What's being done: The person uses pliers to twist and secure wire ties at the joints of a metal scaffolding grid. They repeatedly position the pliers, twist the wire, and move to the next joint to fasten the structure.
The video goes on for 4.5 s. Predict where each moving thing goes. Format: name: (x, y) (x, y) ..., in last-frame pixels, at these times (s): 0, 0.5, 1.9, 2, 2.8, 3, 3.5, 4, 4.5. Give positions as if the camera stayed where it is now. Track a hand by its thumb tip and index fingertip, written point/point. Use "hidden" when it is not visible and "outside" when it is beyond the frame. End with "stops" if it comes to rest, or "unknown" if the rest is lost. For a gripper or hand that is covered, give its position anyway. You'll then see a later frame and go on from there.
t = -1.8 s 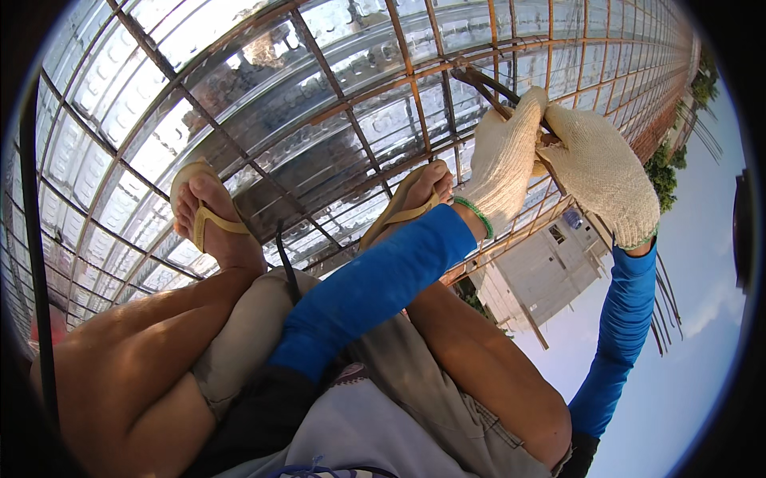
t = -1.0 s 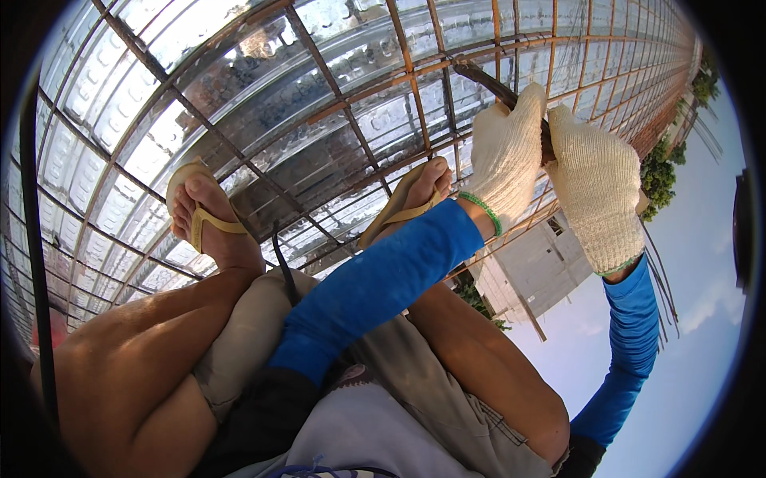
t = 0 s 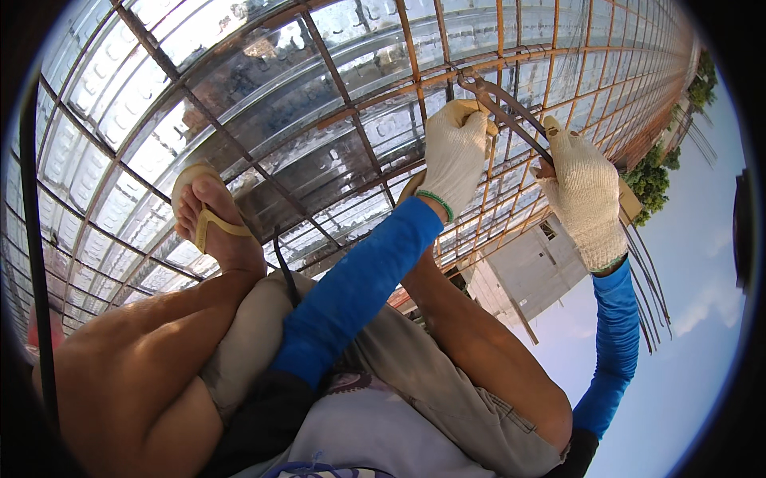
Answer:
rusty long-handled pliers: (510, 119) (501, 119) (499, 120) (499, 122) (494, 127) (499, 131) (498, 130) (499, 119) (500, 122)
left hand: (484, 113)/(490, 110) (480, 118)/(480, 115) (496, 90)/(501, 97) (495, 85)/(500, 97) (475, 77)/(489, 92) (489, 82)/(499, 95) (478, 77)/(493, 90) (488, 81)/(494, 93) (477, 87)/(497, 95)
right hand: (543, 164)/(550, 127) (519, 172)/(530, 156) (522, 170)/(537, 139) (523, 170)/(526, 154) (501, 174)/(508, 181) (495, 173)/(499, 178) (499, 173)/(493, 176) (513, 164)/(529, 124) (507, 171)/(500, 167)

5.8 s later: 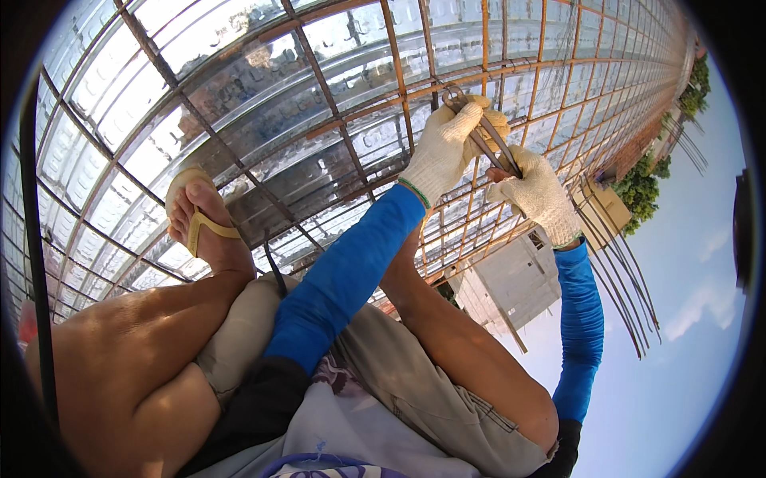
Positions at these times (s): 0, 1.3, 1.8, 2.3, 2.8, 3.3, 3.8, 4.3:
rusty long-handled pliers: (488, 140) (463, 140) (462, 144) (453, 147) (458, 169) (477, 189) (505, 175) (538, 177)
left hand: (474, 103)/(487, 103) (443, 98)/(454, 98) (455, 101)/(463, 103) (449, 96)/(455, 99) (464, 116)/(471, 116) (483, 139)/(494, 136) (484, 124)/(487, 125) (543, 174)/(533, 160)
right hand: (492, 180)/(498, 163) (463, 185)/(462, 179) (458, 183)/(476, 164) (453, 178)/(444, 185) (456, 196)/(445, 208) (482, 224)/(462, 208) (502, 203)/(478, 177) (512, 192)/(510, 179)

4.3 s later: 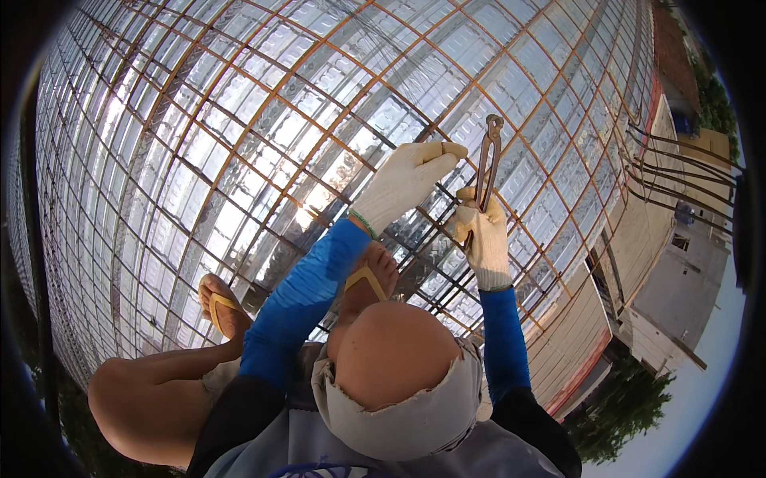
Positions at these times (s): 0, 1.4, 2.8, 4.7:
rusty long-handled pliers: (488, 167) (513, 114) (569, 153) (542, 87)
thin tie wire: hidden hidden (528, 191) (470, 95)
left hand: (450, 161)/(454, 156) (507, 110)/(522, 125) (534, 155)/(543, 177) (363, 9)/(391, 9)
right hand: (463, 206)/(460, 193) (500, 170)/(506, 157) (539, 197)/(540, 189) (529, 149)/(535, 144)

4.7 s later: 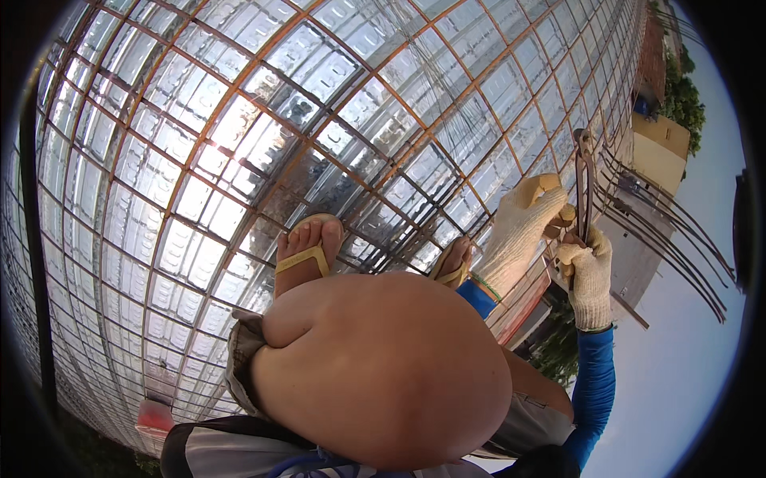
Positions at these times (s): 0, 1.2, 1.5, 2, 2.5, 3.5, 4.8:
rusty long-handled pliers: (584, 191) (515, 201) (513, 209) (488, 190) (509, 200) (523, 190) (540, 201)
thin tie wire: (558, 237) (489, 205) (491, 215) (482, 204) (497, 208) (511, 207) (523, 206)
left hand: (565, 221)/(576, 221) (486, 183)/(485, 185) (496, 195)/(491, 197) (508, 189)/(499, 194) (520, 189)/(509, 193) (526, 189)/(516, 197) (536, 200)/(524, 207)
right hand: (563, 245)/(565, 234) (496, 220)/(492, 221) (497, 225)/(492, 227) (476, 212)/(469, 214) (492, 223)/(489, 221) (512, 213)/(509, 210) (519, 213)/(516, 205)

